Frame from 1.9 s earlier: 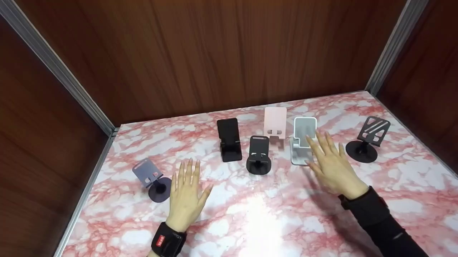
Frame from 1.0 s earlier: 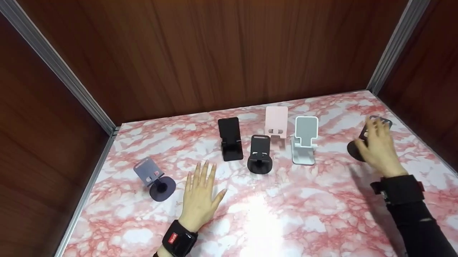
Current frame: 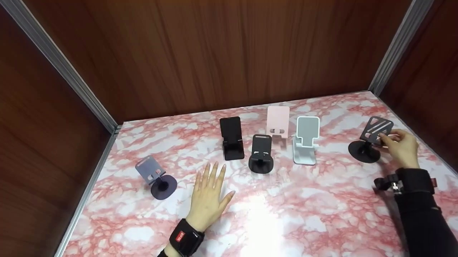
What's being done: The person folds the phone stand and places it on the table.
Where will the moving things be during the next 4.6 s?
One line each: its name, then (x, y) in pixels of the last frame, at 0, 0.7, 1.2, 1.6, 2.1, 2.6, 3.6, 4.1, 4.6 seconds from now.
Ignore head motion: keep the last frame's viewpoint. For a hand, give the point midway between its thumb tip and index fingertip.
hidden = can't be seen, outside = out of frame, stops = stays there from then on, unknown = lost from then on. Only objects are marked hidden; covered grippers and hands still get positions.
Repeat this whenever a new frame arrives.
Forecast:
dark gray slotted phone stand with round base: (371, 138) (368, 135) (351, 131) (328, 135) (293, 147) (270, 155) (262, 158) (260, 161) (255, 160)
right hand: (383, 132) (379, 127) (362, 123) (338, 127) (303, 139) (282, 147) (274, 153) (274, 156) (272, 161)

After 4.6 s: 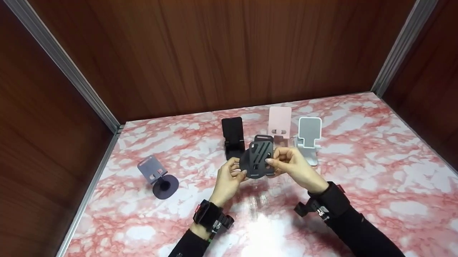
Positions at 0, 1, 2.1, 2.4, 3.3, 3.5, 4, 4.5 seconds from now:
left hand: (249, 166) (245, 161) (243, 159) (242, 160) (244, 162) (245, 162) (246, 162) (253, 164)
right hand: (274, 161) (270, 169) (269, 172) (268, 171) (267, 166) (268, 157) (266, 157) (263, 162)

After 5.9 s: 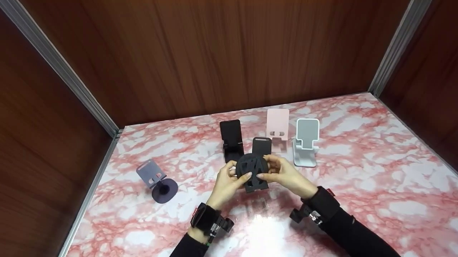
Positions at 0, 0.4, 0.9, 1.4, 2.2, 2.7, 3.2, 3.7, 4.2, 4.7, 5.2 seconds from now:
dark gray slotted phone stand with round base: (253, 171) (252, 171) (252, 170) (254, 169) (279, 159) (303, 155) (317, 154) (336, 152) (348, 156) stops
left hand: (251, 170) (251, 171) (251, 170) (255, 166) (234, 158) (224, 164) (219, 166) (217, 168) (217, 168) (221, 167) (225, 168)
right hand: (261, 166) (260, 167) (260, 167) (263, 165) (287, 152) (311, 151) (334, 153) (352, 150) (356, 152) stops

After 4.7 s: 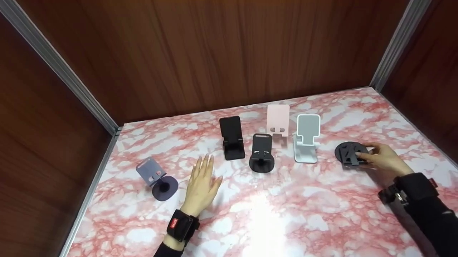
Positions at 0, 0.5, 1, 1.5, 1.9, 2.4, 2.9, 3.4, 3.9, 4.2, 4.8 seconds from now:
left hand: (221, 164) (225, 165) (231, 163) (236, 162) (244, 160) (254, 161) (258, 162) (261, 164) unknown
right hand: (362, 147) (359, 148) (360, 147) (348, 136) (338, 136) (332, 133) (327, 131) (319, 133) (313, 131) (314, 130) (317, 126)

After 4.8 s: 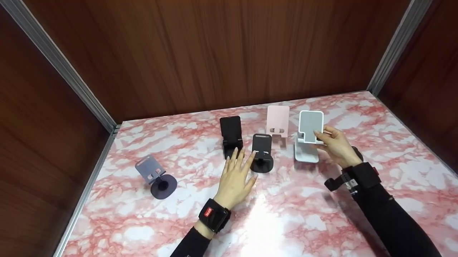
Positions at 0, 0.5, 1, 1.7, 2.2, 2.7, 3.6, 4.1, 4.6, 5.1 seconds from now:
white phone stand with gray pad: (308, 136) (301, 135) (287, 140) (277, 143) (271, 145) (266, 150) (264, 152) stops
right hand: (316, 128) (310, 126) (296, 131) (285, 133) (280, 136) (274, 140) (273, 142) (272, 145) (272, 145) (273, 138)

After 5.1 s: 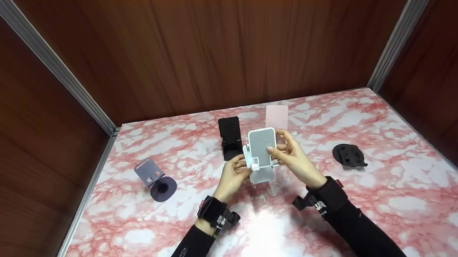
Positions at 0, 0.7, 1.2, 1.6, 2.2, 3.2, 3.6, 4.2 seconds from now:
white phone stand with gray pad: (261, 155) (266, 157) (266, 158) (267, 159) (268, 162) (265, 163) (264, 165) (260, 162)
left hand: (254, 160) (257, 162) (259, 163) (261, 165) (263, 166) (259, 156) (258, 157) (255, 154)
right hand: (272, 139) (269, 145) (269, 145) (270, 144) (272, 145) (267, 152) (264, 155) (266, 150)

